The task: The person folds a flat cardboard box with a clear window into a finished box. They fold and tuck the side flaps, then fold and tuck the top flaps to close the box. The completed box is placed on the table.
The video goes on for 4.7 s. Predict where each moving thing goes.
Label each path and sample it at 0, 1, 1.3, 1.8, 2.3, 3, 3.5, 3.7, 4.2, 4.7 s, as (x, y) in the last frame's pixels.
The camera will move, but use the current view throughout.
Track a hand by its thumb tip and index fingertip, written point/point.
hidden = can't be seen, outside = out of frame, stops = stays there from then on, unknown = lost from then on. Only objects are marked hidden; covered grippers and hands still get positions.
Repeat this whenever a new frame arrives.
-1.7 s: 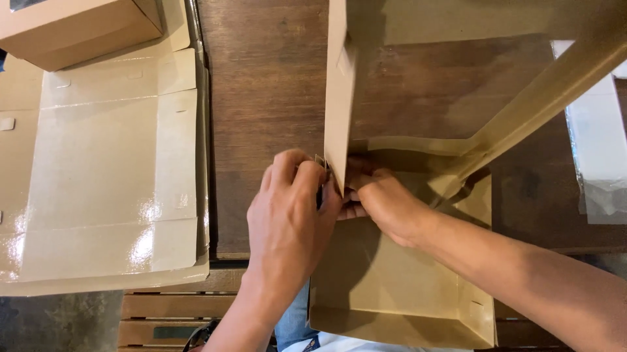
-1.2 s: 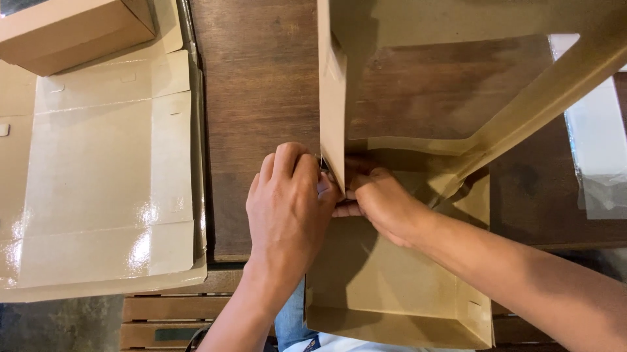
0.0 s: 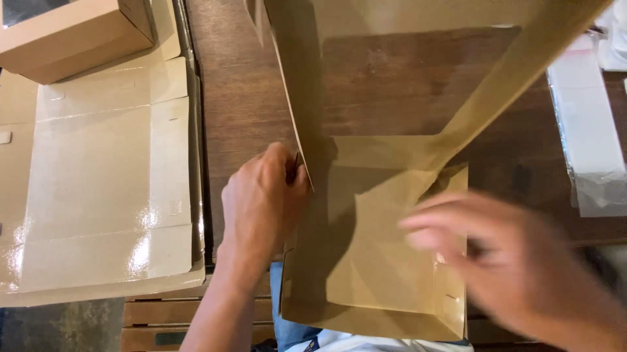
brown cardboard box with clear window: (377, 156) (375, 157) (370, 160) (386, 141) (378, 142) (371, 153) (364, 155) (366, 155) (365, 156) (365, 147)
left hand: (297, 170)/(285, 179) (294, 177)/(285, 184) (308, 216)/(268, 186) (443, 200)/(410, 181) (443, 175)/(433, 178) (440, 186)/(434, 192) (443, 185)/(437, 183) (439, 181)/(432, 200) (434, 183)/(433, 198) (451, 174)/(450, 185)
right hand: (426, 243)/(403, 225) (458, 191)/(456, 200) (459, 188)/(456, 199) (473, 187)/(470, 212) (461, 187)/(457, 202) (459, 190)/(452, 197) (458, 190)/(460, 194) (460, 192)/(467, 198) (456, 191)/(458, 196) (455, 191)/(470, 208)

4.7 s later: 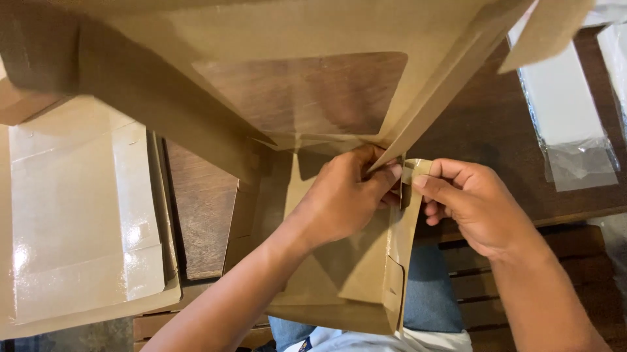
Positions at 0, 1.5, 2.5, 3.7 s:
brown cardboard box with clear window: (313, 149) (316, 156) (311, 152) (331, 112)
left hand: (395, 168)/(400, 179) (404, 174)/(400, 193) (405, 172)/(399, 197) (353, 189)/(343, 195)
right hand: (415, 182)/(431, 198) (419, 177)/(415, 180) (422, 193)/(403, 174) (391, 220)/(385, 181)

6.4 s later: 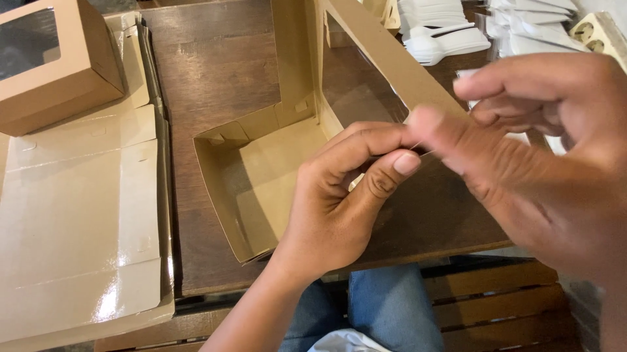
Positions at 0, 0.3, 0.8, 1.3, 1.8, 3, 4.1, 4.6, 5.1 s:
brown cardboard box with clear window: (318, 127) (320, 126) (322, 123) (318, 118) (324, 103) (315, 119) stops
left hand: (408, 161)/(418, 136) (406, 164)/(419, 142) (415, 169)/(420, 149) (422, 153)/(437, 132) (429, 158)/(445, 130) (453, 142)/(449, 146) (429, 148)/(422, 149) (431, 159)/(422, 157) (423, 154)/(418, 161)
right hand: (444, 147)/(429, 108) (492, 137)/(468, 119) unknown

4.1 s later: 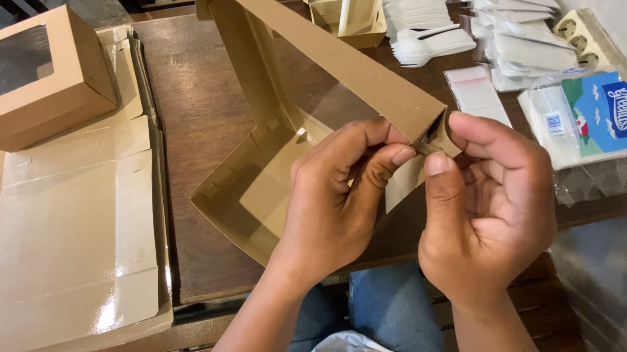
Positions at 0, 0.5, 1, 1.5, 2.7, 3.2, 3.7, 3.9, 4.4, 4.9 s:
brown cardboard box with clear window: (294, 127) (297, 128) (296, 129) (301, 129) (314, 123) (316, 124) (308, 133) (309, 137) (305, 126) (290, 150)
left hand: (405, 149)/(400, 150) (408, 159)/(400, 157) (400, 154)/(397, 161) (403, 157)/(398, 160) (402, 164)/(404, 168) (409, 168)/(398, 168) (411, 170)/(419, 176) (418, 166)/(423, 177) (413, 160)/(407, 161) (409, 173)/(410, 177)
right hand: (439, 155)/(470, 123) (432, 151)/(475, 113) (422, 153)/(473, 122) (427, 160)/(475, 142) (444, 158)/(451, 120) (415, 175)/(442, 176) (433, 157)/(456, 152) (439, 154)/(467, 141) (451, 141)/(453, 111) (447, 175)/(446, 124)

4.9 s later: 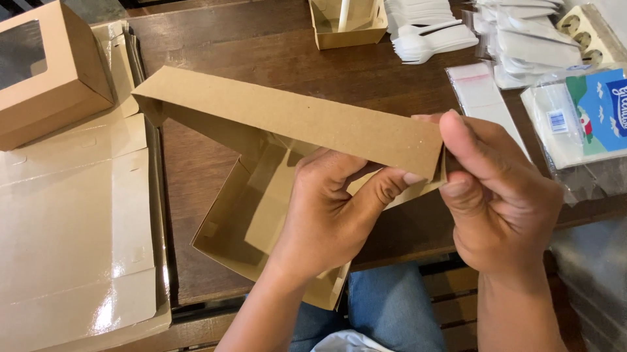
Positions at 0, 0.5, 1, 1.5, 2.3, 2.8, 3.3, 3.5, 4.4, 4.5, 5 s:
brown cardboard box with clear window: (289, 152) (291, 146) (296, 157) (290, 158) (339, 183) (395, 167) (404, 164) (406, 165) (402, 160) (394, 156) (376, 147)
left hand: (413, 175)/(413, 179) (417, 181)/(405, 165) (417, 189)/(415, 174) (416, 178)/(411, 173) (245, 220)/(215, 167) (354, 220)/(308, 168) (383, 225)/(320, 185) (375, 229)/(329, 204) (364, 219)/(330, 195) (357, 223)/(321, 187) (329, 212)/(322, 189)
right hand: (452, 177)/(451, 124) (444, 173)/(464, 101) (441, 158)/(439, 128) (407, 183)/(443, 121) (453, 107)/(481, 63) (466, 83)/(497, 54) (404, 225)/(391, 203) (396, 221)/(381, 202) (364, 233)/(379, 207) (371, 202)/(386, 209) (374, 162)/(392, 196)

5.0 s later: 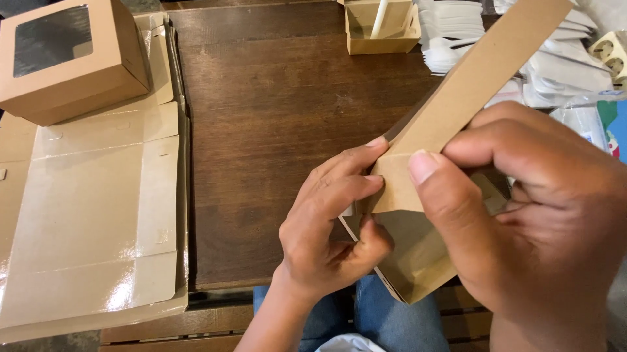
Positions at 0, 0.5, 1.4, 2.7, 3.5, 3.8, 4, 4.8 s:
brown cardboard box with clear window: (426, 147) (416, 147) (422, 154) (413, 129) (408, 123) (400, 119) (397, 118) (395, 124)
left hand: (369, 207)/(369, 183) (357, 201)/(362, 173) (364, 201)/(357, 184) (383, 188)/(374, 178) (379, 197)/(373, 181) (377, 198)/(365, 191) (377, 198)/(355, 177) (378, 194)/(360, 174)
right hand: (425, 161)/(439, 195) (448, 163)/(449, 186) (403, 193)/(407, 193) (417, 169)/(421, 176) (408, 202)/(419, 181) (391, 206)/(418, 183) (388, 201)/(417, 184) (395, 193)/(404, 181)

